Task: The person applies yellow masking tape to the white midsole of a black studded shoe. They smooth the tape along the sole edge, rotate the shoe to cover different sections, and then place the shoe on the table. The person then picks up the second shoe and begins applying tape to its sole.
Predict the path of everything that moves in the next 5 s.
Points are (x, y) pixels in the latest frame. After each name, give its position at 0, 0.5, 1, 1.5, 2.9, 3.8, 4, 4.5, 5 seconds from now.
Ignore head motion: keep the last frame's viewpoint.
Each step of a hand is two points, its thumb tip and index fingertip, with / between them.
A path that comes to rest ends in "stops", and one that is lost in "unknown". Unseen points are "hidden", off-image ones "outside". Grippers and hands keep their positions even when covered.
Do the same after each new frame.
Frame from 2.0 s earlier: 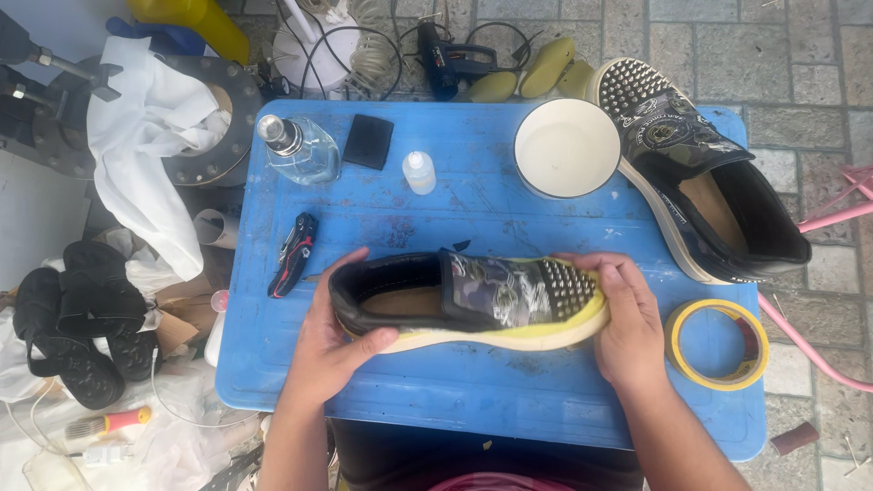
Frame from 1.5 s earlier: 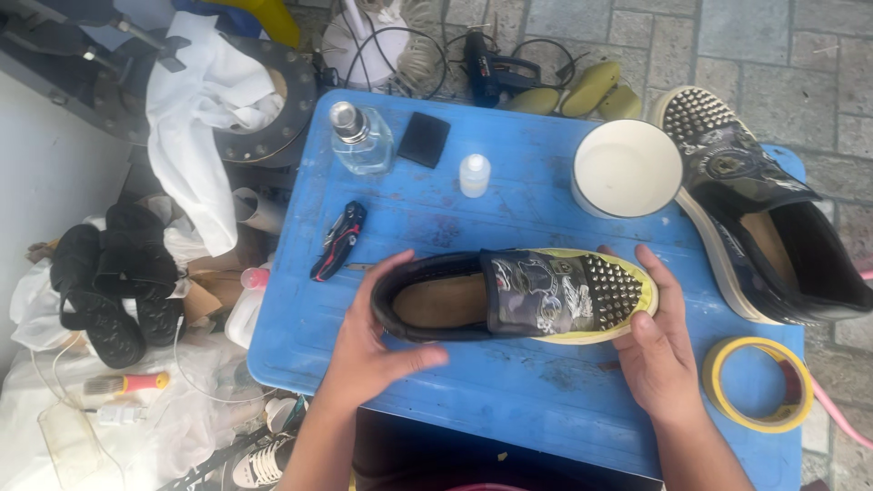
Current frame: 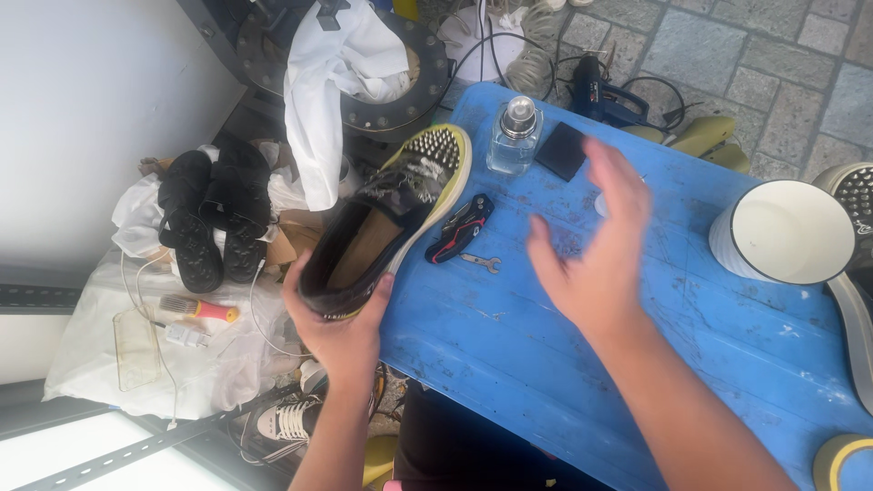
black studded shoe with yellow-taped edge: (386, 218) (421, 173) (467, 168) (470, 185) stops
black studded shoe with white midsole: (850, 266) (850, 266) (850, 266) (850, 266) outside (585, 353) (583, 351) (597, 372) (629, 370)
clear glass spray bottle: (516, 136) (532, 113) (724, 131) (699, 155) (685, 150) stops
left hand: (388, 280)/(307, 255) (423, 235)/(346, 196) (460, 245)/(399, 198) (448, 271)/(380, 232) (593, 264)/(598, 231) (495, 395)/(489, 318) (514, 421)/(477, 341) outside/(605, 452) (615, 472)/(563, 360)
right hand: (542, 222)/(602, 160) (503, 150)/(568, 51) (691, 154)/(783, 45) (673, 189)/(739, 81) outside (697, 384)/(725, 372) (662, 399)/(718, 341) (670, 407)/(647, 294) (642, 445)/(672, 301)

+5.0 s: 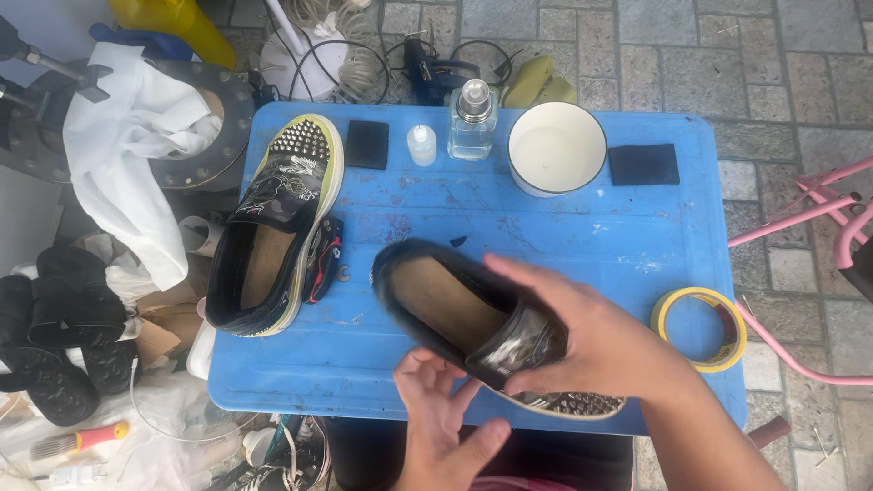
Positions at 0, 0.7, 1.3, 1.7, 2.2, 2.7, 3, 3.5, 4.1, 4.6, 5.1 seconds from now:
black studded shoe with white midsole: (491, 331) (484, 303) (485, 302) (482, 293) stops
yellow masking tape roll: (698, 329) (698, 329) (688, 336) (661, 322) (512, 365) (556, 390) (563, 363) (613, 363) (654, 383) (652, 388) (649, 389)
left hand: (505, 427)/(440, 345) (485, 413)/(473, 365) (485, 348)/(481, 306) (501, 374)/(501, 353) (508, 413)/(518, 341) (513, 396)/(518, 339) (551, 406)/(536, 339) (557, 374)/(561, 344) (610, 401)/(621, 371) (608, 390)/(591, 382) (596, 389)/(591, 371)
right hand: (511, 396)/(491, 261) (490, 342)/(445, 325) (676, 370)/(708, 342) (647, 355)/(654, 337) (507, 392)/(513, 368) (579, 423)/(557, 373) (592, 361)/(608, 305) (642, 407)/(618, 378) (601, 426)/(627, 398) (602, 438)/(611, 403) (594, 435)/(614, 407)

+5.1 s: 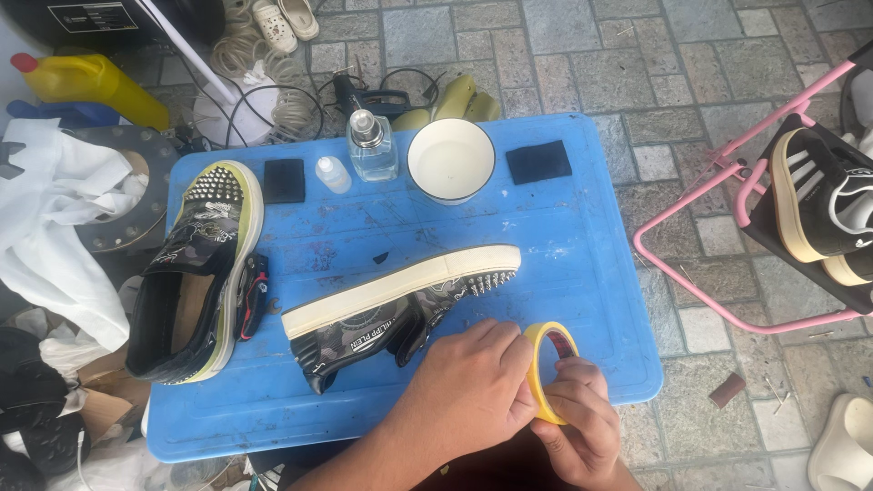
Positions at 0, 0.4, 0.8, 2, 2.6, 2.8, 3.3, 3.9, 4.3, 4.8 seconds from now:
black studded shoe with white midsole: (397, 308) (397, 308) (397, 308) (414, 322) stops
yellow masking tape roll: (551, 372) (551, 366) (538, 377) (542, 345) (551, 351) (571, 342) stops
left hand: (520, 382)/(511, 366) (511, 399)/(501, 356) (502, 382)/(495, 371) (454, 354)/(446, 349) (462, 347)/(450, 348) stops
right hand: (529, 427)/(545, 397) (527, 415)/(544, 388) (518, 437)/(530, 400) (517, 388)/(519, 357) (517, 387)/(490, 348) (541, 380)/(494, 333) (540, 377)/(488, 325) stops

